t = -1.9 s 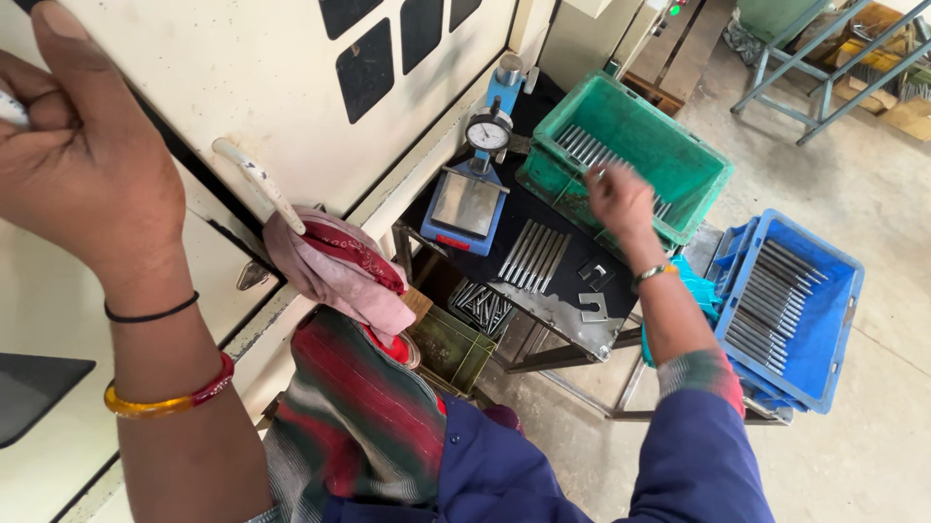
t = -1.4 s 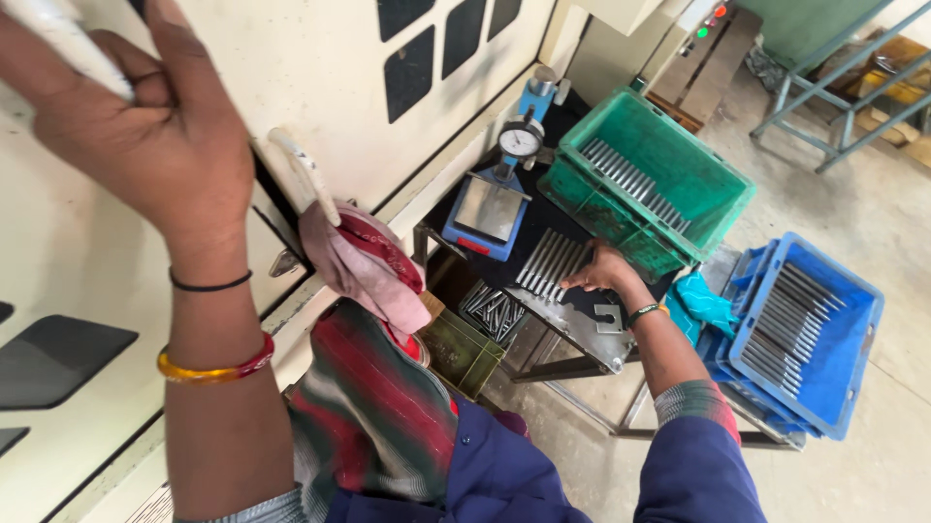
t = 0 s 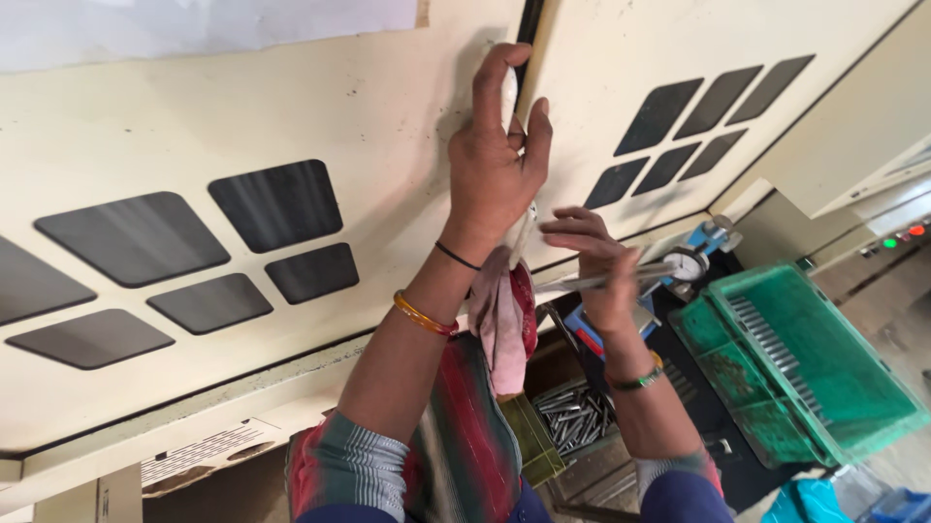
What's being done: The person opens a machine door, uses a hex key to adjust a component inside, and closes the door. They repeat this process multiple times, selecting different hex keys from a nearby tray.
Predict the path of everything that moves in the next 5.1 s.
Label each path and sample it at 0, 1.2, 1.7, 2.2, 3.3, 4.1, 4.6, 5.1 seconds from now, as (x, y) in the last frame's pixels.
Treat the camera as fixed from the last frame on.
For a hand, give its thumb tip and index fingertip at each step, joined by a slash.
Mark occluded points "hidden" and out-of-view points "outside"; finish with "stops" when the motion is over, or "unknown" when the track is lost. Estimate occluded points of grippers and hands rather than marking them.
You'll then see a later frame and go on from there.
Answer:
steel rod: (604, 280) (577, 218) stops
left hand: (544, 104)/(512, 48) (540, 166)/(539, 158) stops
right hand: (633, 255)/(551, 245) (598, 202)/(547, 214) (601, 198)/(552, 210) (598, 198)/(553, 208) stops

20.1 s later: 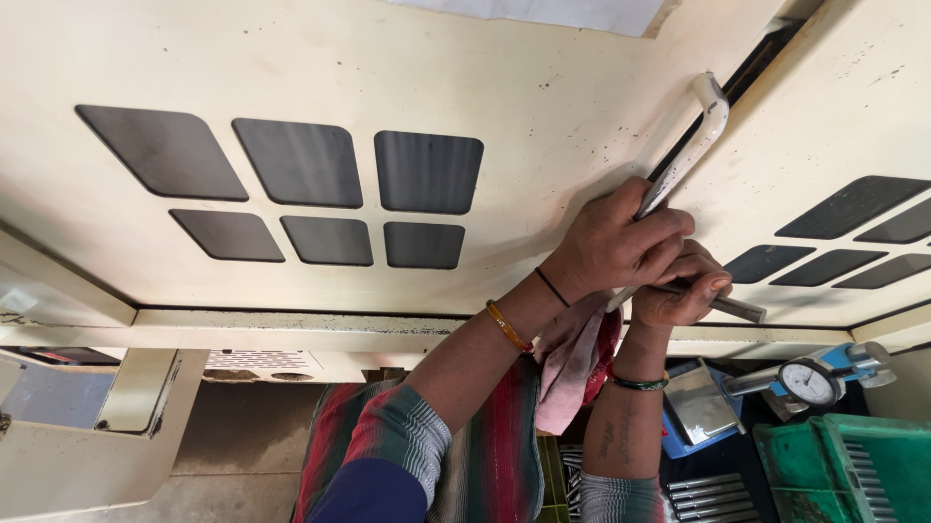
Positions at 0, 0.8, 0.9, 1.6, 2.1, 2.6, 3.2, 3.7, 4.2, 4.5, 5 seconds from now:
steel rod: (704, 299) (704, 299) (704, 299) (704, 298) (703, 298) (704, 300) (705, 300) (704, 301) (704, 301) (699, 306) (636, 301)
right hand: (728, 281)/(666, 280) (729, 280)/(666, 280) (729, 279)/(666, 279) (728, 279)/(665, 279) (727, 278)/(668, 279) (728, 281)/(666, 280) (728, 281)/(666, 280) (729, 280)/(666, 282) (728, 281)/(664, 282) (722, 284)/(668, 286) (619, 271)/(668, 247)

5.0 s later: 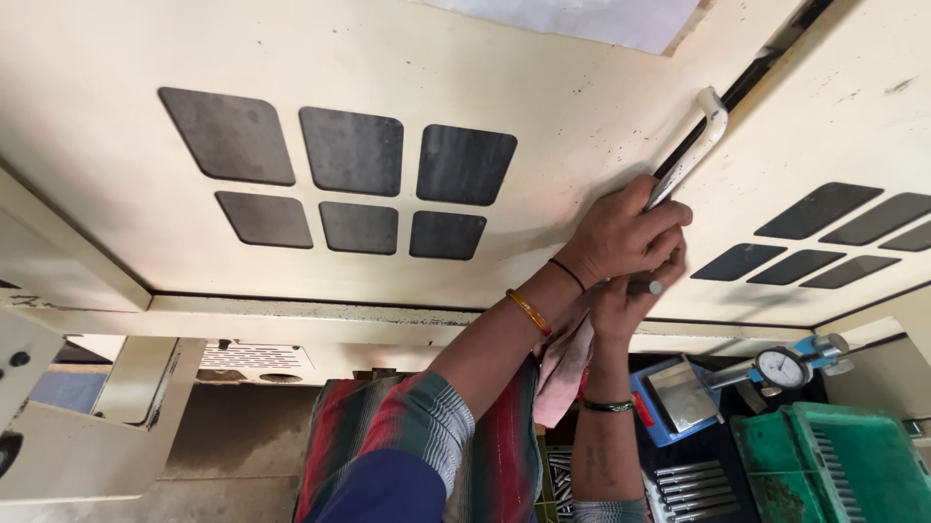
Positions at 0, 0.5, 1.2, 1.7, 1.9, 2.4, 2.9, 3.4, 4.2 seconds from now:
steel rod: (640, 286) (622, 298) stops
left hand: (677, 228)/(685, 218) (667, 236)/(673, 229) (661, 240)/(666, 227) stops
right hand: (624, 258)/(669, 236) (637, 274)/(625, 262) (640, 268)/(632, 252) (643, 273)/(640, 247) (643, 273)/(640, 247) (645, 275)/(638, 250) stops

